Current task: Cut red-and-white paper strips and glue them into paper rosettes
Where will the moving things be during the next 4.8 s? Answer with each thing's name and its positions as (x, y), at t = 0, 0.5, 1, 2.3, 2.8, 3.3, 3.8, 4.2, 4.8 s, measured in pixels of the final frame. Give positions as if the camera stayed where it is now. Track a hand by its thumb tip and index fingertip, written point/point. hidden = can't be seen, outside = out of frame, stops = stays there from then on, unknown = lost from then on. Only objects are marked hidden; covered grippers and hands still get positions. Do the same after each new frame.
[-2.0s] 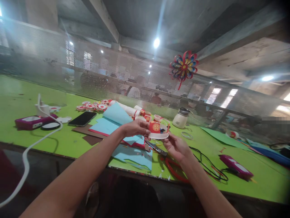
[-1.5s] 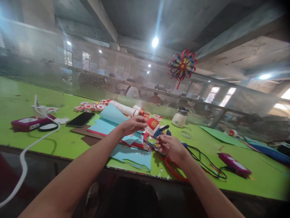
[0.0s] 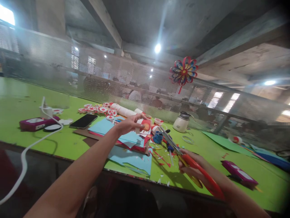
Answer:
scissors with red and yellow handles: (184, 157) (182, 169) (181, 171) stops
red-and-white paper cup piece with gold emblem: (145, 125) (149, 133) (149, 134) (149, 136) stops
left hand: (145, 127)/(147, 120) (148, 138)/(156, 127) (148, 140)/(158, 128) (147, 142)/(159, 130) (147, 143)/(159, 131) (147, 143)/(159, 131) (147, 132)/(149, 132) (149, 136)/(148, 138) (149, 136)/(150, 138)
right hand: (181, 166)/(174, 153) (175, 172)/(172, 164) (175, 172)/(171, 167) (175, 172)/(172, 163) stops

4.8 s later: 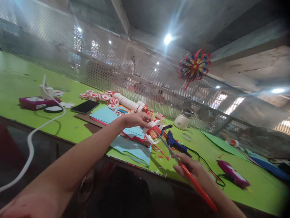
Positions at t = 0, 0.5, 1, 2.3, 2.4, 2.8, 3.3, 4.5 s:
scissors with red and yellow handles: (182, 165) (180, 164) (179, 163) (186, 169) (185, 169) (185, 170) (183, 169) (182, 169)
red-and-white paper cup piece with gold emblem: (154, 130) (153, 131) (153, 130) (147, 133) (146, 134) (146, 136) stops
left hand: (153, 128)/(153, 130) (153, 128)/(154, 129) (152, 128)/(154, 129) (152, 128)/(155, 129) (151, 130)/(154, 130) (151, 133)/(153, 133) (151, 133)/(152, 134) (153, 134)/(148, 134)
right hand: (174, 165)/(171, 157) (172, 163)/(170, 157) (172, 162)/(169, 155) (178, 168)/(173, 165) (176, 167)/(171, 164) (176, 169)/(169, 165) stops

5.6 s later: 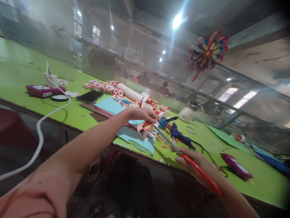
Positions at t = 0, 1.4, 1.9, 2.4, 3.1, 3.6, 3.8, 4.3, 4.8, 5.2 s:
red-and-white paper cup piece with gold emblem: (149, 127) (151, 127) (149, 129) (149, 129) (149, 129) (153, 126) stops
left hand: (158, 124)/(152, 124) (156, 125)/(158, 126) (156, 127)/(157, 129) (156, 129)/(156, 129) (157, 126)/(153, 128) (156, 119)/(153, 121) stops

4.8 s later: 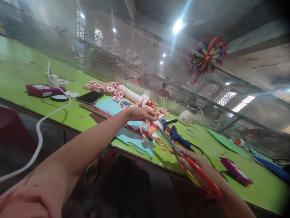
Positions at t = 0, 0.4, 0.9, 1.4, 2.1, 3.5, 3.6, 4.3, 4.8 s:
scissors with red and yellow handles: (184, 158) (185, 158) (185, 159) (184, 145) (170, 135) stops
red-and-white paper cup piece with gold emblem: (154, 127) (154, 126) (154, 127) (158, 111) (158, 104) (160, 107) (160, 107) (159, 107) (158, 110)
left hand: (156, 121)/(154, 122) (157, 121)/(154, 123) (157, 122)/(153, 124) (155, 100)/(152, 104) (159, 103)/(157, 104) (160, 107)/(157, 108) stops
right hand: (177, 157)/(171, 155) (177, 157)/(171, 154) (177, 161)/(172, 155) (180, 143)/(175, 146) (162, 130)/(160, 134) (167, 129)/(162, 138) (167, 129)/(163, 137) (166, 129)/(164, 139) (168, 130)/(165, 140)

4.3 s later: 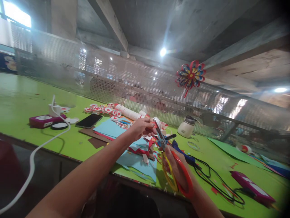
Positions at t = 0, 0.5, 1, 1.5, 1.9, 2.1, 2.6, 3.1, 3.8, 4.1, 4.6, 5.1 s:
scissors with red and yellow handles: (168, 153) (170, 154) (181, 146) (176, 146) (176, 150) (173, 153) (172, 153) (172, 152) (172, 152) (171, 152) (172, 154) (169, 160)
red-and-white paper cup piece with gold emblem: (155, 125) (155, 128) (161, 139) (161, 146) (156, 121) (153, 118) (154, 122) (155, 122) (155, 124) (154, 124) (152, 125) (151, 128)
left hand: (157, 125)/(154, 127) (156, 125)/(153, 127) (163, 141)/(163, 140) (164, 146)/(163, 147) (157, 121)/(153, 122) (155, 118)/(151, 119) (157, 122)/(154, 123) (156, 122)/(155, 122) (156, 123)/(154, 123) (157, 123)/(154, 123) (155, 123)/(154, 125) (153, 121)/(157, 120)
right hand: (164, 148)/(164, 158) (166, 149)/(166, 160) (172, 143)/(171, 140) (164, 146)/(166, 137) (167, 145)/(166, 145) (168, 147)/(164, 151) (167, 145)/(162, 151) (167, 145)/(163, 152) (166, 145)/(162, 153) (165, 146)/(164, 157) (165, 149)/(165, 161) (164, 151)/(160, 162)

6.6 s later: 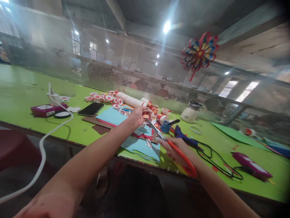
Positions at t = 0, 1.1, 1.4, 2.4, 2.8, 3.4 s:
scissors with red and yellow handles: (167, 142) (183, 149) (183, 150) (204, 148) (191, 130) hidden
red-and-white paper cup piece with gold emblem: (146, 116) (148, 112) (150, 114) (151, 114) (149, 113) (156, 118)
left hand: (147, 109)/(148, 105) (148, 111)/(150, 104) (152, 113)/(156, 110) (151, 113)/(154, 109) (151, 116)/(155, 110) (158, 121)/(162, 110)
right hand: (158, 141)/(167, 151) (180, 150)/(183, 145) (183, 152)/(182, 145) (203, 144)/(204, 142) (190, 128)/(190, 127) (181, 121)/(180, 123)

